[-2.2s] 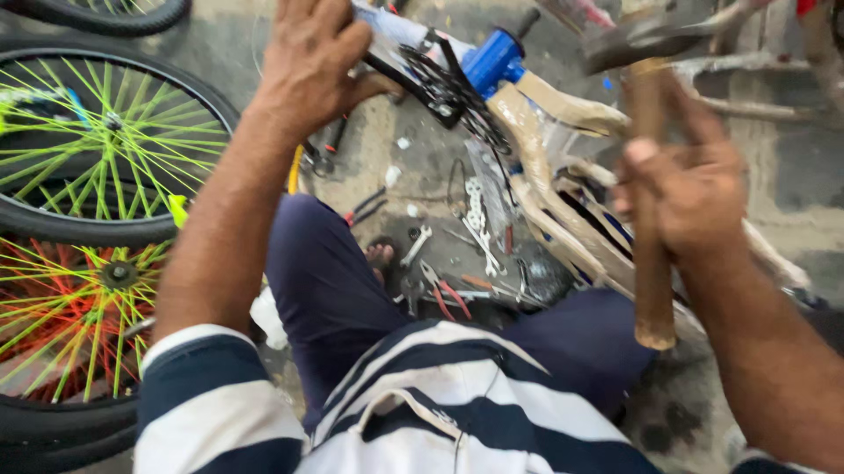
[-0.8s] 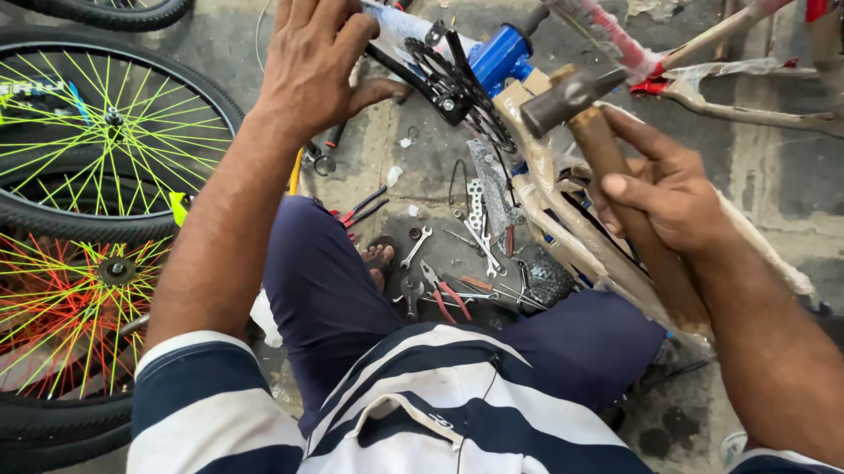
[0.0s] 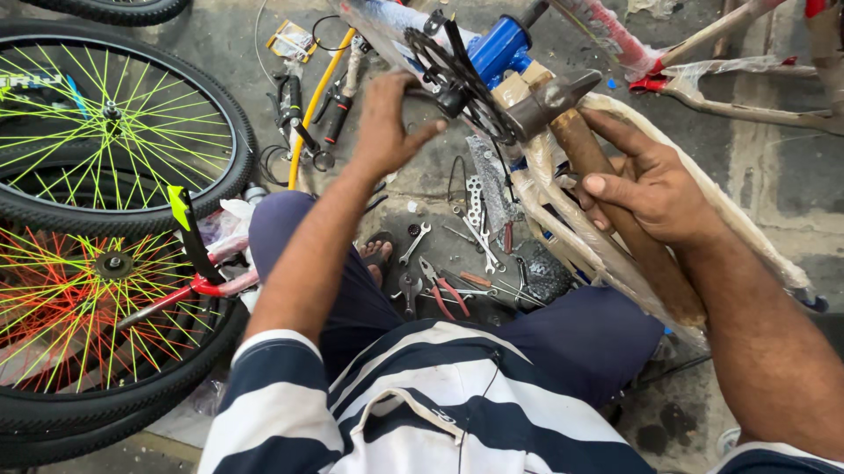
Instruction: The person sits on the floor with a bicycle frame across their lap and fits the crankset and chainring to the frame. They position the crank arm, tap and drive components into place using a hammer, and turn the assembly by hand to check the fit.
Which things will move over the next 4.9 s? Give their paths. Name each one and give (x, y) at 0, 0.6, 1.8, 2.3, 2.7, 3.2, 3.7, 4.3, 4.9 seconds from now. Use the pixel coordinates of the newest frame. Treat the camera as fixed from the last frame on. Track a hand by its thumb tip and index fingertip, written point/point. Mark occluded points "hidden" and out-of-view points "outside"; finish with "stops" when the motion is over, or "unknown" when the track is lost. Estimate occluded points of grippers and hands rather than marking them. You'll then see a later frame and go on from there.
wooden-handled hammer: (597, 178) (596, 178) (597, 180) (596, 180) (597, 180) (596, 177) (593, 175) (554, 209) (535, 226)
black crankset with chainring: (452, 87) (458, 97) (461, 96) (453, 90) (461, 101) (454, 88) (457, 82) (441, 76) (440, 66)
left hand: (442, 124)/(412, 79) (504, 257)/(514, 219) (480, 242)/(501, 178) (406, 125)/(395, 67) (507, 218)/(527, 211) (469, 155)/(452, 131) (457, 119)/(449, 78) (442, 126)/(445, 86) (439, 126)/(452, 94)
right hand: (594, 184)/(585, 113) (587, 185)/(580, 113) (588, 188)/(580, 115) (587, 187)/(581, 115) (588, 189)/(581, 117) (585, 187)/(576, 114) (587, 188)/(579, 115) (560, 236)/(538, 203) (505, 251)/(535, 225)

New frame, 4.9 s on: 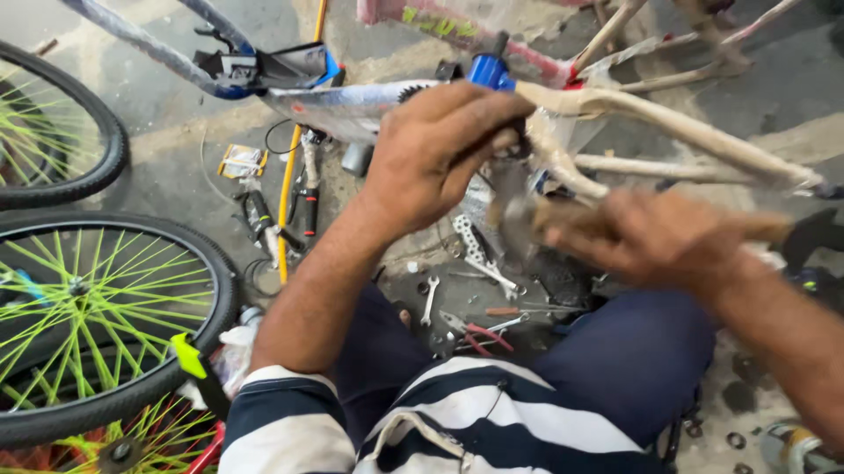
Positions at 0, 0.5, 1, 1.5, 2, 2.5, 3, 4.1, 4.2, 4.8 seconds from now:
wooden-handled hammer: (587, 221) (703, 217) (683, 271) (605, 242) (605, 251) (605, 260) (617, 269) (536, 219) (533, 221) (528, 225)
black crankset with chainring: (455, 108) (467, 100) (447, 117) (380, 132) (374, 145) (385, 158) (390, 160) (377, 168) stops
left hand: (513, 145)/(522, 109) (595, 134)/(568, 97) (531, 113)/(512, 94) (428, 148)/(418, 142) (424, 174)/(397, 164) (312, 124)/(304, 116) (246, 171)/(267, 152) (294, 134)/(264, 99) (286, 131)/(257, 101) (325, 172)/(344, 165)
right hand: (568, 256)/(587, 220) (668, 204)/(706, 188) (660, 212)/(668, 222) (576, 254)/(606, 247) (579, 274)/(605, 254) (581, 283)/(599, 261) (591, 287)/(609, 284) (536, 215)/(504, 167) (530, 220)/(500, 176) (524, 224)/(496, 177)

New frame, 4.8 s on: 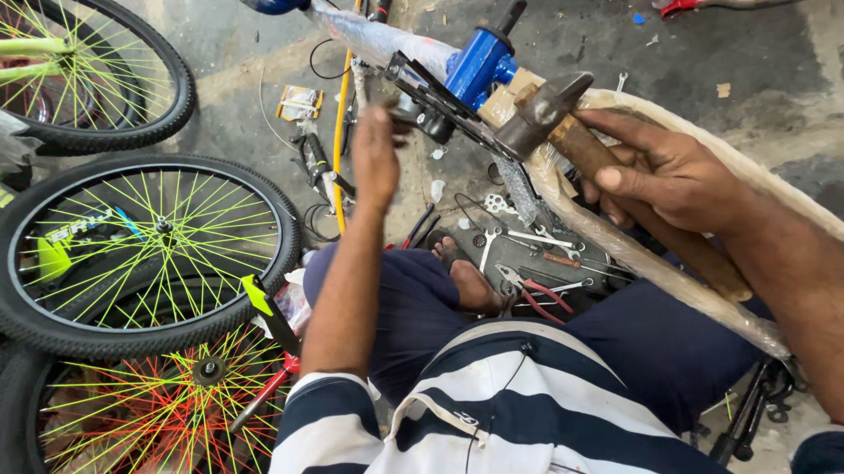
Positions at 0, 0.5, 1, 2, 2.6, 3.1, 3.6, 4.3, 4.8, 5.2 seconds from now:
wooden-handled hammer: (613, 178) (612, 178) (612, 176) (611, 174) (610, 175) (611, 174) (611, 174) (630, 175) (626, 184) (666, 158)
left hand: (378, 112)/(399, 104) (476, 251)/(494, 224) (498, 235)/(509, 223) (451, 170)/(444, 138) (421, 174)/(422, 130) (363, 122)/(330, 54) (457, 178)/(439, 137) (445, 146)/(468, 151) stops
right hand: (608, 177)/(578, 117) (609, 182)/(580, 121) (610, 179)/(579, 117) (609, 176)/(580, 113) (606, 177)/(577, 114) (607, 178)/(580, 114) (607, 178)/(577, 116) (622, 174)/(597, 104) (619, 175)/(610, 100) (654, 134)/(661, 51)

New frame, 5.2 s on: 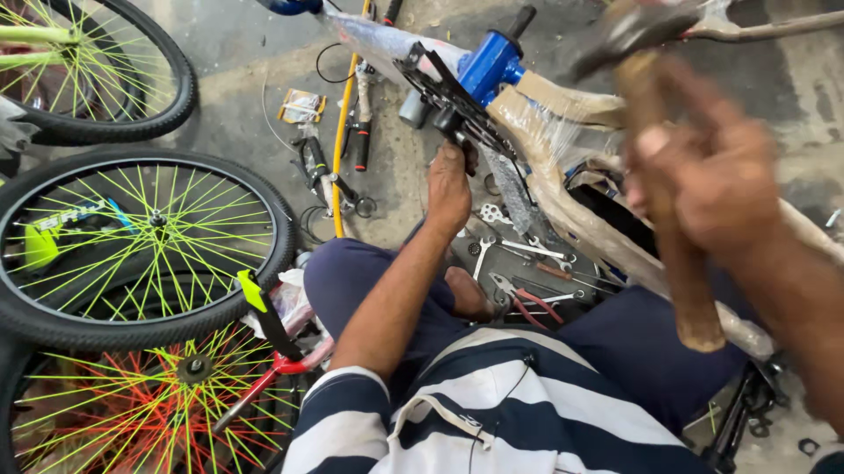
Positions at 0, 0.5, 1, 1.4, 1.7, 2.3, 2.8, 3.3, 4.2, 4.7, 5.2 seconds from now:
wooden-handled hammer: (662, 165) (647, 162) (624, 188) (610, 182) stops
left hand: (450, 147)/(472, 155) (452, 147)/(472, 159) (454, 148)/(472, 158) (451, 154)/(463, 147) (480, 188)/(469, 160) (427, 180)/(408, 114) (477, 263)/(482, 207) (491, 253)/(492, 218) (491, 218)/(475, 208) (410, 137)/(396, 97) (454, 264)/(483, 182)
right hand: (651, 141)/(659, 65) (642, 149)/(651, 73) (606, 173)/(606, 101) (610, 184)/(588, 122) (611, 185)/(585, 126) (606, 186)/(583, 123) stops

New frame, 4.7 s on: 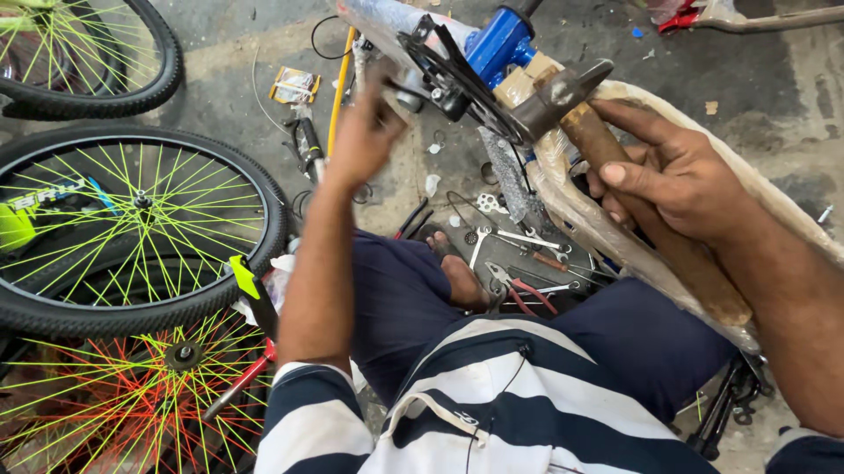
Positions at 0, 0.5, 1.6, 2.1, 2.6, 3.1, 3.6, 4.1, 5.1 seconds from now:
wooden-handled hammer: (616, 174) (616, 175) (585, 263) (574, 263) (582, 232) (626, 161) (614, 169) stops
left hand: (412, 121)/(398, 78) (462, 254)/(494, 170) (467, 64)/(460, 25) (469, 63)/(458, 28) (471, 61)/(463, 20) (476, 110)/(463, 78) (351, 31)/(347, 12) (451, 141)/(479, 155) (373, 78)/(399, 100)
right hand: (613, 173)/(594, 106) (612, 175)/(592, 108) (575, 277)/(526, 268) (548, 267)/(504, 248) (573, 257)/(556, 230) (626, 154)/(604, 95) (611, 168)/(590, 104) (608, 170)/(584, 107) (607, 166)/(584, 101)

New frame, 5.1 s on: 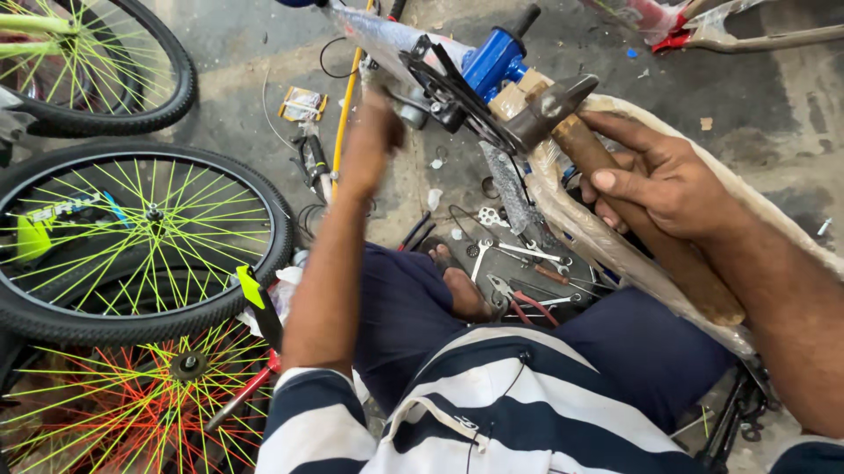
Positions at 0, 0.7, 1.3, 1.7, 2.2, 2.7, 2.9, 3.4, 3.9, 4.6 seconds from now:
wooden-handled hammer: (608, 179) (608, 180) (608, 182) (615, 186) (691, 141) (617, 180) (605, 180) stops
left hand: (379, 96)/(404, 117) (472, 215)/(461, 211) (453, 116)/(395, 92) (371, 37)/(358, 15) (365, 17)/(343, 3) (384, 38)/(369, 6) (407, 88)/(398, 54) (322, 32)/(340, 28) (495, 199)/(509, 184) (472, 198)/(498, 188)
right hand: (603, 179)/(579, 117) (604, 182)/(581, 120) (605, 181)/(584, 119) (614, 180)/(600, 112) (682, 126)/(711, 53) (613, 176)/(599, 110) (605, 180)/(582, 120) stops

